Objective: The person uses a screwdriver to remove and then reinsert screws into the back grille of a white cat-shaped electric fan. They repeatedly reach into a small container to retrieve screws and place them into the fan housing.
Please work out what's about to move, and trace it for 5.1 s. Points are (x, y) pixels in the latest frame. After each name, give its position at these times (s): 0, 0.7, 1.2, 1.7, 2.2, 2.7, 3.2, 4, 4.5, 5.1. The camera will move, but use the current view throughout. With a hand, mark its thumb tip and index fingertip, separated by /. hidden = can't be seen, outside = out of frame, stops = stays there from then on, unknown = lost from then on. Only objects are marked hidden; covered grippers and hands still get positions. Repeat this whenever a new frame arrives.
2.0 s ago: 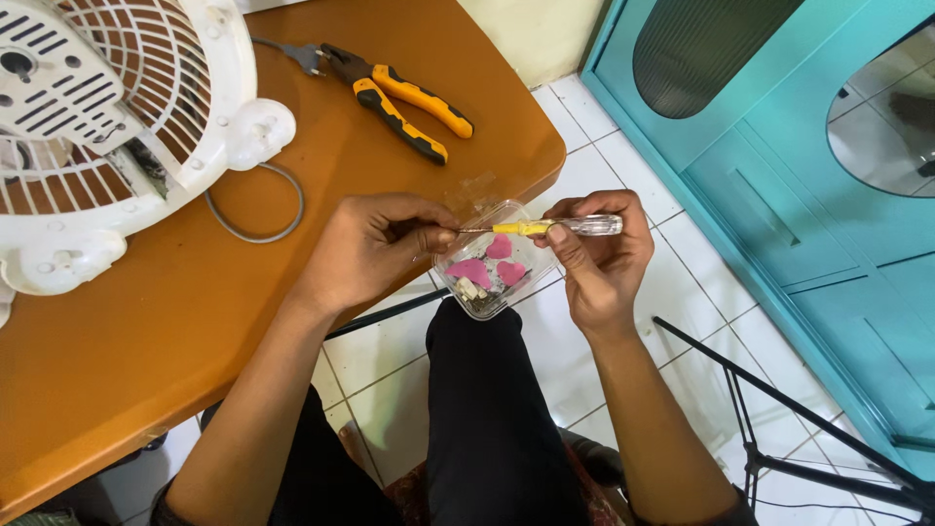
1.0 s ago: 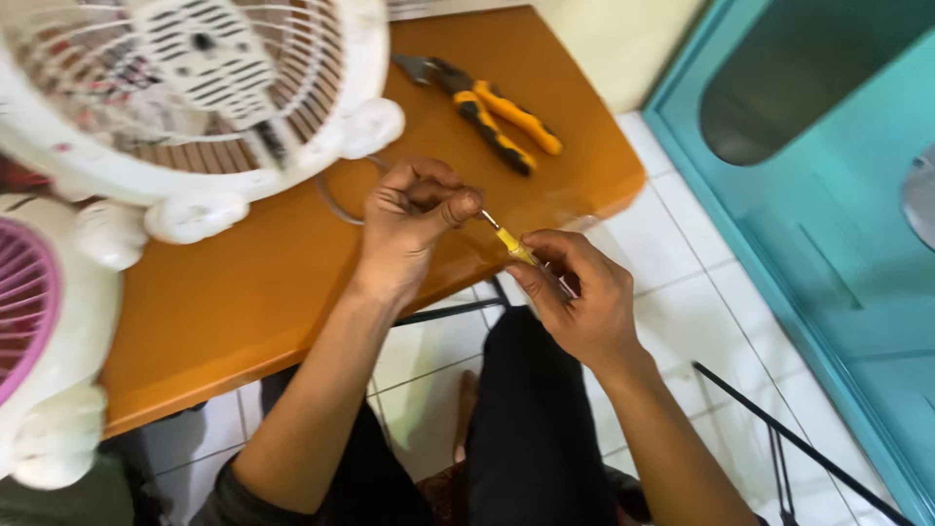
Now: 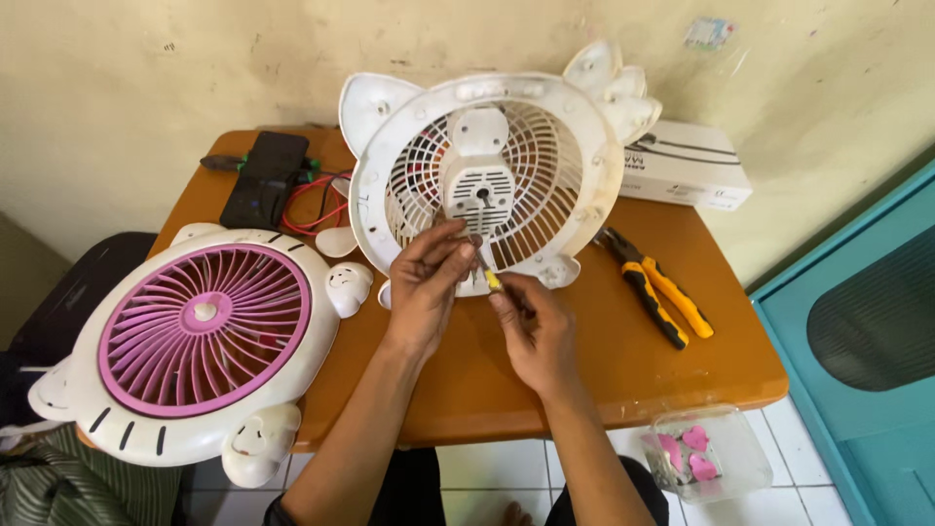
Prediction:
yellow and clear screwdriver: (494, 283) (495, 280) (496, 284) (498, 293) (517, 286) (529, 279) (535, 272) (523, 211) (521, 210) (517, 199)
small metal screw: hidden hidden hidden hidden (495, 240) (512, 229) (517, 220) (498, 159) (492, 159) (488, 145)
left hand: (464, 255)/(463, 228) (467, 249)/(473, 240) (458, 246)/(473, 239) (467, 251)/(477, 247) (469, 259)/(471, 242) (407, 183)/(288, 121) (420, 146)/(373, 29) (417, 132)/(463, 66) (408, 134)/(458, 68) (416, 139)/(459, 68)
right hand: (496, 296)/(502, 283) (497, 292)/(505, 279) (496, 297)/(504, 281) (481, 308)/(511, 288) (505, 293)/(526, 282) (517, 285)/(535, 277) (524, 278)/(542, 268) (518, 220)/(530, 207) (517, 225)/(529, 207) (512, 211)/(527, 194)

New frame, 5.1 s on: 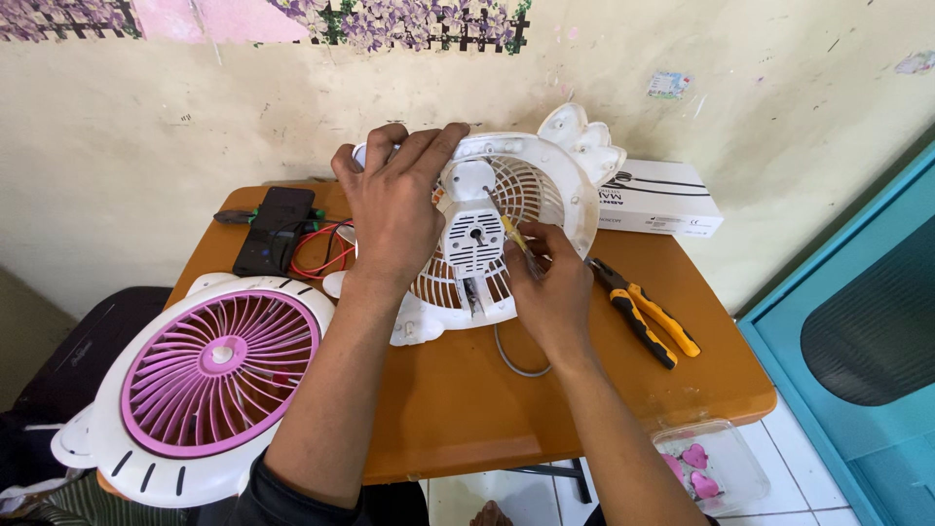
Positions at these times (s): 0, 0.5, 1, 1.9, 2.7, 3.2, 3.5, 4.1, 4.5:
yellow and clear screwdriver: (514, 234) (515, 234) (512, 231) (496, 210) stops
right hand: (511, 244)/(522, 229) (512, 244)/(521, 229) (508, 240)/(517, 226) (496, 219)/(506, 214) (489, 206)/(499, 199) (496, 222)/(506, 236) (499, 205)/(509, 235) (499, 224)/(505, 220) (506, 231)/(506, 208)

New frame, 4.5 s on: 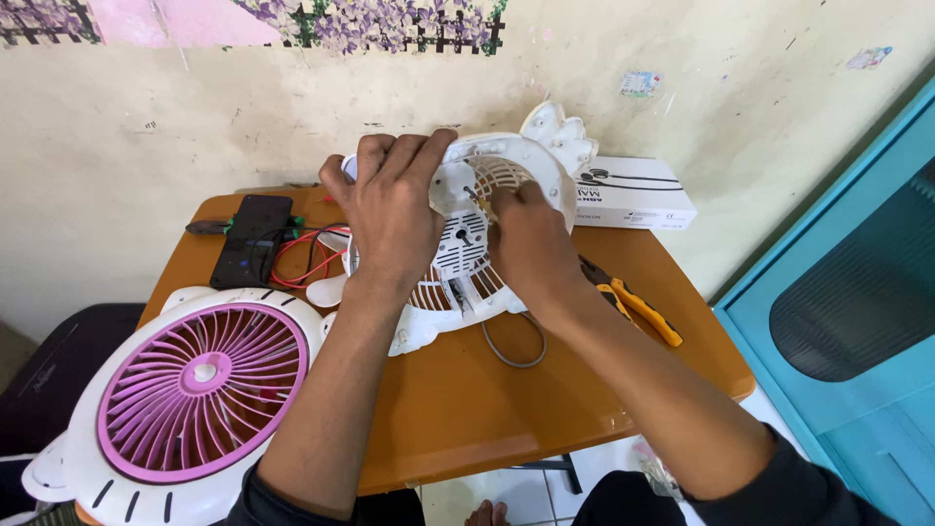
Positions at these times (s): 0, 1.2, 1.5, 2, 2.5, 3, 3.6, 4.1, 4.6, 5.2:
left hand: (410, 192)/(446, 135) (423, 191)/(449, 135) (421, 191)/(449, 140) (415, 195)/(449, 140) (414, 187)/(448, 139) (423, 183)/(452, 142) (423, 182)/(454, 140) (445, 179)/(459, 141) (430, 184)/(457, 141) (426, 177)/(458, 138)
right hand: (501, 229)/(501, 206) (484, 226)/(513, 209) (500, 232)/(501, 220) (497, 220)/(507, 204) (495, 209)/(489, 217) (491, 230)/(486, 205) (502, 231)/(503, 215) (484, 220)/(513, 204) (491, 206)/(500, 215) (488, 216)/(499, 207)

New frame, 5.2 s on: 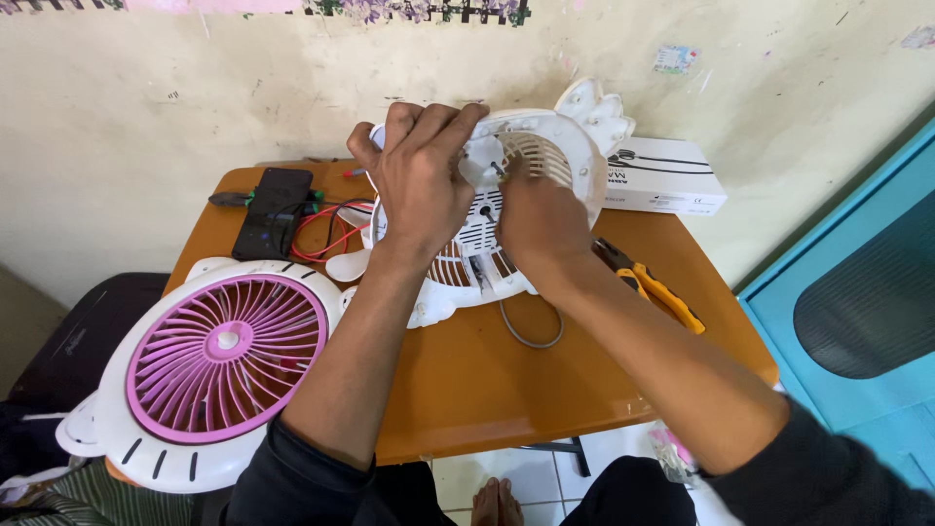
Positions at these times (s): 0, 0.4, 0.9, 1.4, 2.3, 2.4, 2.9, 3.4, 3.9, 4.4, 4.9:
yellow and clear screwdriver: (501, 174) (516, 184) (509, 177) (510, 175) (560, 295) (555, 308) (571, 337) (664, 363) (780, 414) (761, 426) (757, 425)
white cat-shaped fan back housing: (485, 202) (486, 201) (491, 202) (491, 204) (536, 239) stops
left hand: (448, 153)/(481, 112) (453, 158)/(477, 113) (454, 156)/(485, 115) (454, 158)/(485, 113) (478, 202)/(491, 166) (512, 271)/(521, 245) (534, 339)/(537, 325) (626, 394)/(628, 373) (707, 436)/(720, 425) (697, 446)/(705, 444) (693, 450)/(701, 447)
right hand: (510, 195)/(521, 185) (522, 199)/(535, 170) (510, 179)/(510, 186) (527, 206)/(529, 199) (553, 303)/(561, 280) (551, 320)/(555, 296) (556, 344)/(573, 320) (667, 359)/(685, 339) (808, 402)/(803, 368) (773, 414)/(764, 388) (769, 412)/(760, 386)

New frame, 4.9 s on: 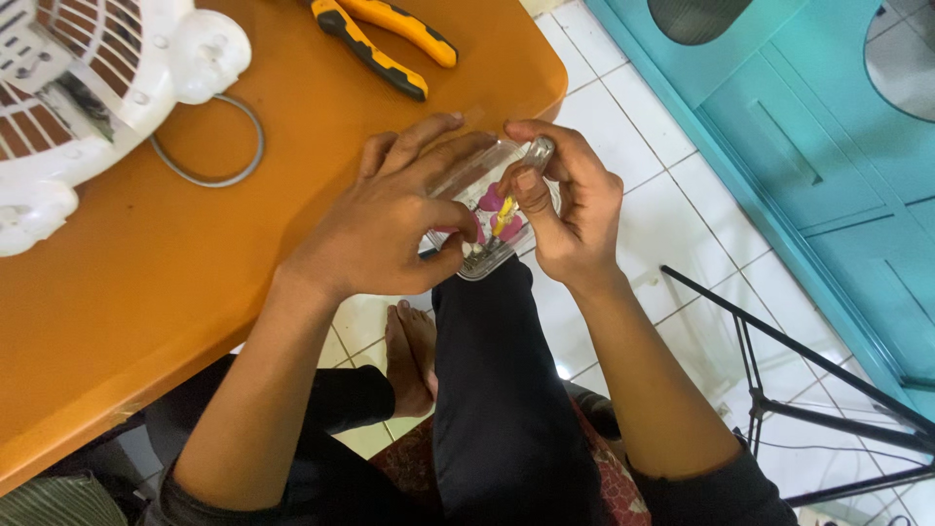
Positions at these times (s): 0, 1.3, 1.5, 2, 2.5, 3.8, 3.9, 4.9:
yellow and clear screwdriver: (516, 193) (561, 174) (570, 168) (572, 164) (570, 163) (551, 165) (543, 170) (340, 203)
small metal screw: hidden (488, 234) (485, 227) (477, 212) (471, 205) (457, 170) (448, 168) (260, 197)
left hand: (454, 257)/(466, 246) (465, 243)/(475, 207) (476, 271)/(470, 216) (462, 227)/(465, 209) (456, 220)/(466, 197) (434, 177)/(443, 159) (433, 175)/(441, 159) (247, 200)/(254, 186)
right hand: (519, 169)/(517, 130) (615, 128)/(591, 98) (631, 128)/(605, 94) (637, 135)/(616, 101) (641, 138)/(622, 108) (576, 161)/(592, 132) (563, 163)/(573, 132) (346, 229)/(332, 178)

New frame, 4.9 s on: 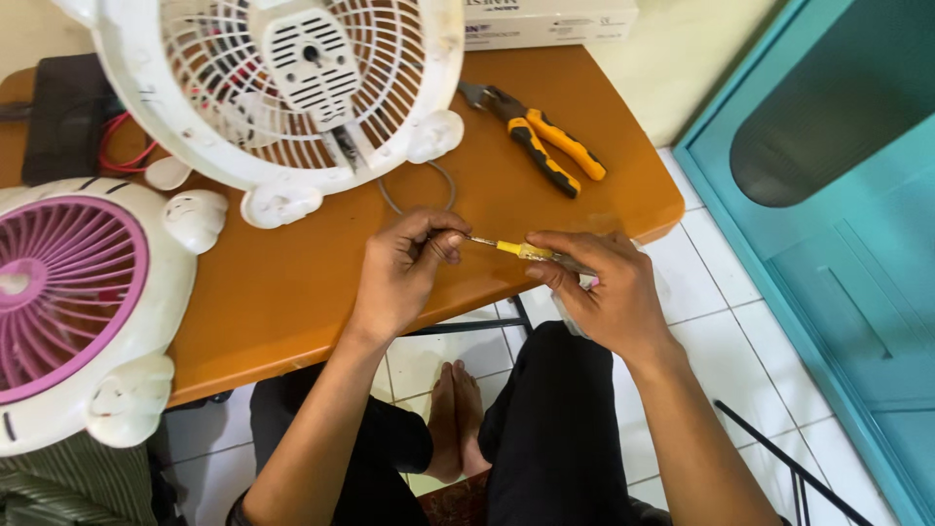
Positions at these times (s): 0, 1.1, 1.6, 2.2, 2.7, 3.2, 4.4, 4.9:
yellow and clear screwdriver: (535, 253) (333, 154) (342, 156) (340, 160) (350, 132) (290, 58) outside outside
white cat-shaped fan back housing: (299, 61) (299, 61) (299, 61) (299, 61) (299, 61) (299, 61) (312, 36) (309, 45)
small metal screw: (466, 237) hidden (299, 104) (298, 106) (309, 75) outside outside outside
left hand: (458, 236)/(464, 228) (271, 108)/(261, 80) (287, 119)/(303, 109) (285, 117)/(302, 112) (287, 143)/(265, 109) outside outside outside
right hand: (531, 272)/(536, 235) (341, 170)/(341, 158) (343, 176)/(346, 164) (342, 177)/(344, 166) (354, 157)/(354, 143) (293, 86)/(308, 87) (246, 11)/(279, 31) outside

